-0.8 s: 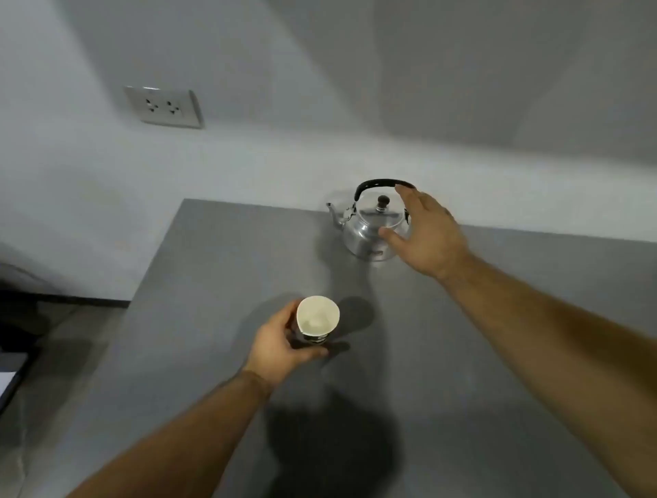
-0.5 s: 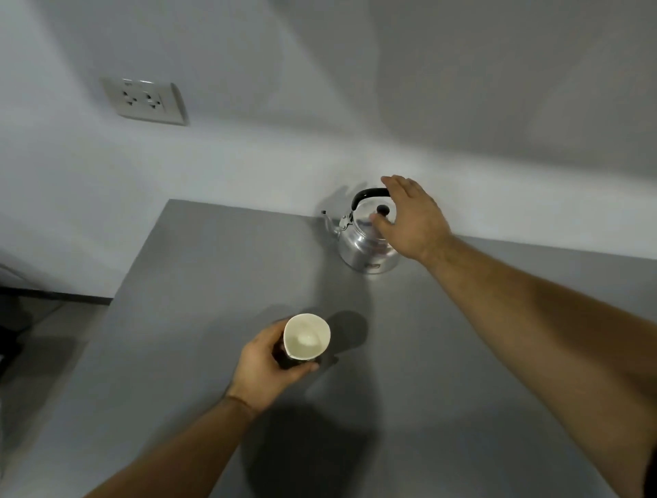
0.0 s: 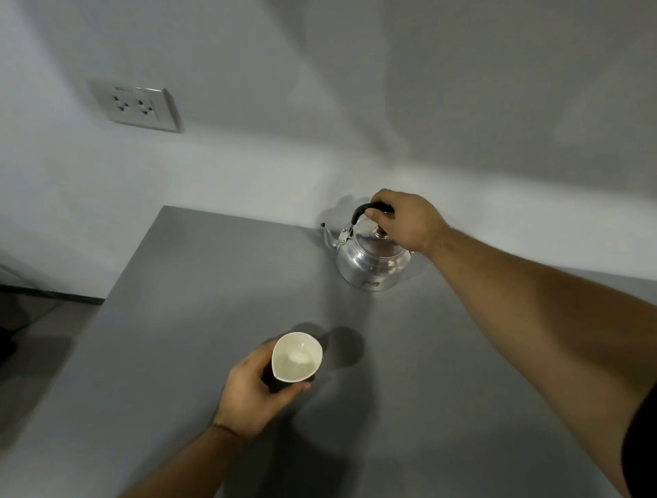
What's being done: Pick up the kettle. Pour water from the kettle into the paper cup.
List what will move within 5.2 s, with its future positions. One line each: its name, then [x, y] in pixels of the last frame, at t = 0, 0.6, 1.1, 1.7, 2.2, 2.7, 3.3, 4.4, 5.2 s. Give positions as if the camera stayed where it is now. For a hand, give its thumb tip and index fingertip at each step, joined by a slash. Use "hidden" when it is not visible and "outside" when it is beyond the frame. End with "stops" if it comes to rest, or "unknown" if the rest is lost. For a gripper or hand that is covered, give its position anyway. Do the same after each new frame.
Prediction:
silver metal kettle with black handle: [373, 255] [396, 273] [383, 364] [405, 391] [409, 385] [408, 378] [407, 370] [413, 362] [394, 371]
left hand: [309, 385]/[296, 340] [307, 386]/[299, 356] [306, 385]/[292, 358] [306, 384]/[291, 354] stops
right hand: [368, 210]/[372, 212] [400, 212]/[391, 204] [388, 298]/[372, 282] [353, 328]/[345, 323] [342, 323]/[344, 331] [333, 318]/[338, 329] [324, 316]/[336, 327] [321, 321]/[337, 332] [344, 323]/[332, 324]

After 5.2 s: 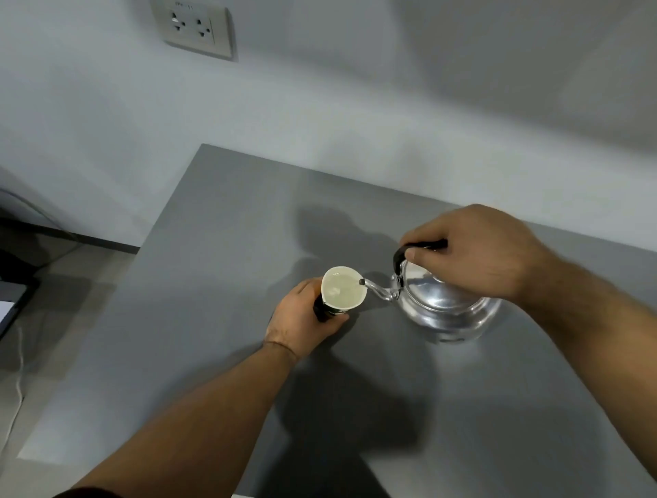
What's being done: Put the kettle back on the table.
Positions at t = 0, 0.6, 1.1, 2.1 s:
silver metal kettle with black handle: [447, 296] [421, 228] [414, 208] [413, 199]
left hand: [344, 316]/[333, 287] [344, 315]/[334, 281] [346, 316]/[341, 279] [347, 315]/[345, 275]
right hand: [407, 247]/[392, 250] [433, 183]/[423, 181] [422, 157]/[412, 160] [421, 148]/[411, 149]

